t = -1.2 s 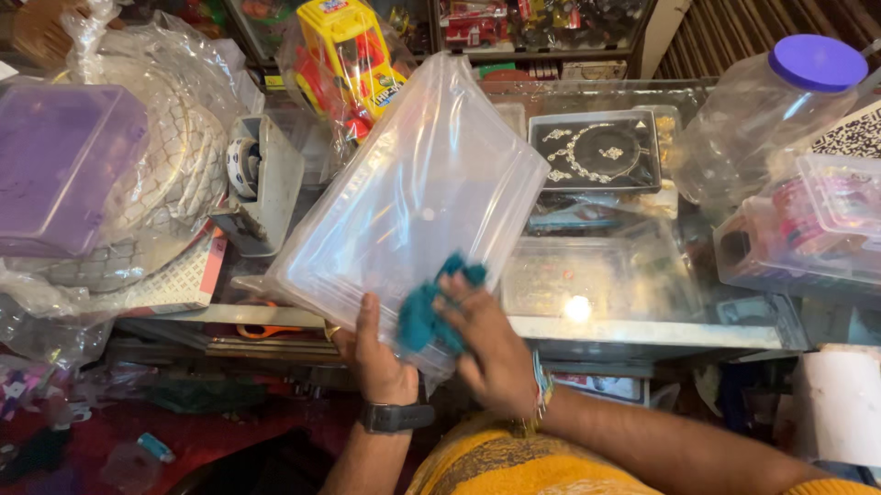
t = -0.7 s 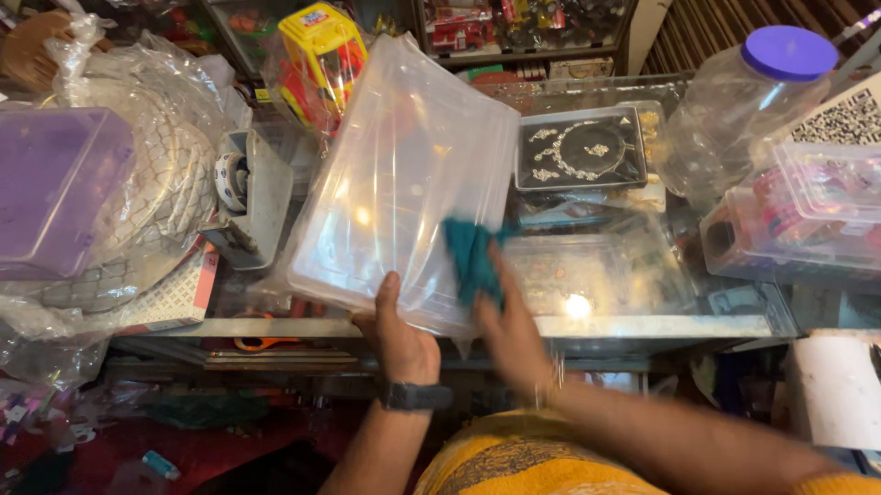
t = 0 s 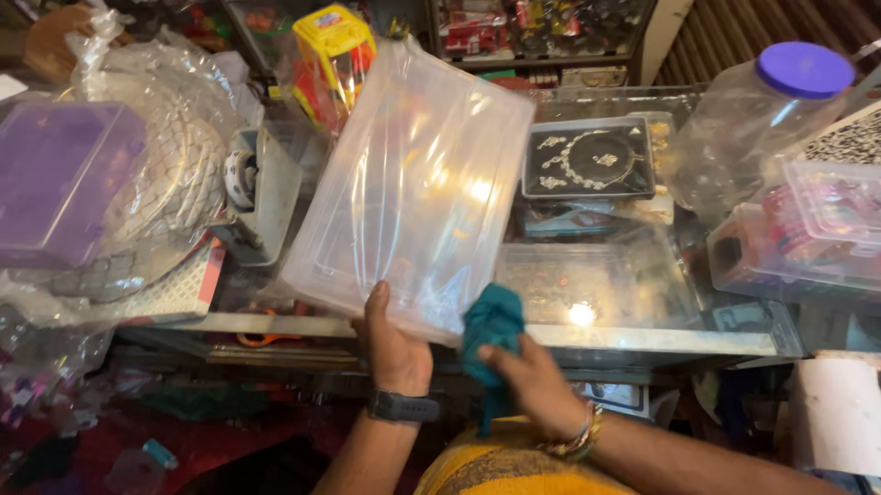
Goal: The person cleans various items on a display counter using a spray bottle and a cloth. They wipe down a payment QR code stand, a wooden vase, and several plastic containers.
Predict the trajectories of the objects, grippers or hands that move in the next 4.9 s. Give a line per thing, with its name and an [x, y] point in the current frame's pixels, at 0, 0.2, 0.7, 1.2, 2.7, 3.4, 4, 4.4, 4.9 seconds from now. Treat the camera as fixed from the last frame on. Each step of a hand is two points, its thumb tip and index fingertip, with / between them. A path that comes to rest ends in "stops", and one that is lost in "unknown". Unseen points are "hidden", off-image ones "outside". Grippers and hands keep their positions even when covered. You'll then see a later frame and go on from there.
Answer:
clear flat plastic box in plastic wrap: [410, 193] [431, 176] [452, 217] [476, 253] [470, 269] [462, 258] [438, 279] stops
teal cloth: [491, 333] [537, 233] [572, 238] [645, 191] [470, 340] [453, 393] [513, 321] [490, 211] [464, 268]
left hand: [384, 288]/[374, 283] [428, 303]/[414, 285] [405, 328]/[406, 312] [412, 313]/[391, 267] [412, 346]/[414, 328] [391, 337]/[414, 329] [472, 354]/[443, 310] [375, 215]/[373, 202] [371, 320]/[338, 290]
right hand: [483, 346]/[495, 333] [528, 207]/[525, 213] [542, 234]/[546, 235] [626, 180]/[606, 172] [479, 374]/[445, 326] [474, 401]/[439, 370] [534, 285]/[516, 275] [601, 138]/[589, 144] [514, 241]/[525, 181]

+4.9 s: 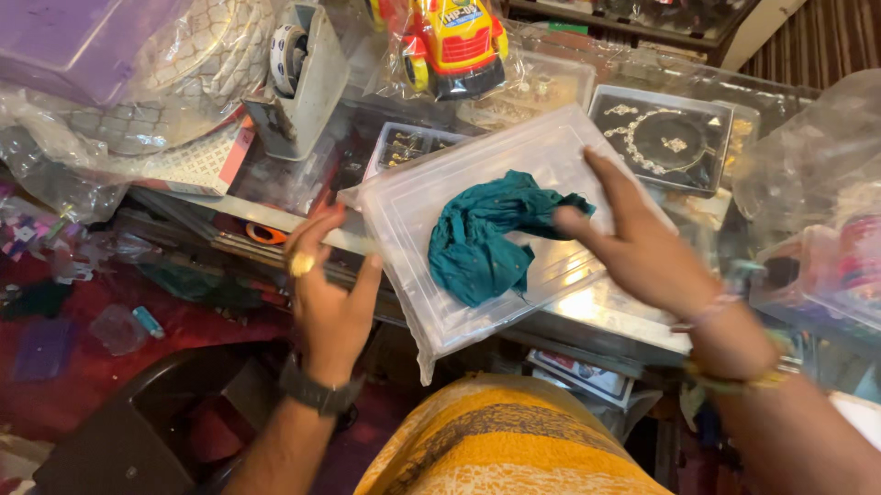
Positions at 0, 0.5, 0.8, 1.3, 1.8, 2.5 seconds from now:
clear flat plastic box in plastic wrap: [507, 227] [480, 242] [502, 239] [491, 244] [503, 246] [485, 244]
teal cloth: [493, 234] [569, 176] [399, 199] [570, 149] [608, 186] [558, 170]
left hand: [382, 262]/[356, 222] [419, 291]/[420, 278] [423, 299]/[428, 291] [427, 298]/[430, 287] [426, 300]/[426, 285] [439, 336]/[437, 312]
right hand: [559, 218]/[585, 155] [545, 190]/[546, 153] [402, 244]/[377, 199] [530, 165]/[552, 126] [616, 216]/[601, 185] [565, 199]/[559, 154]

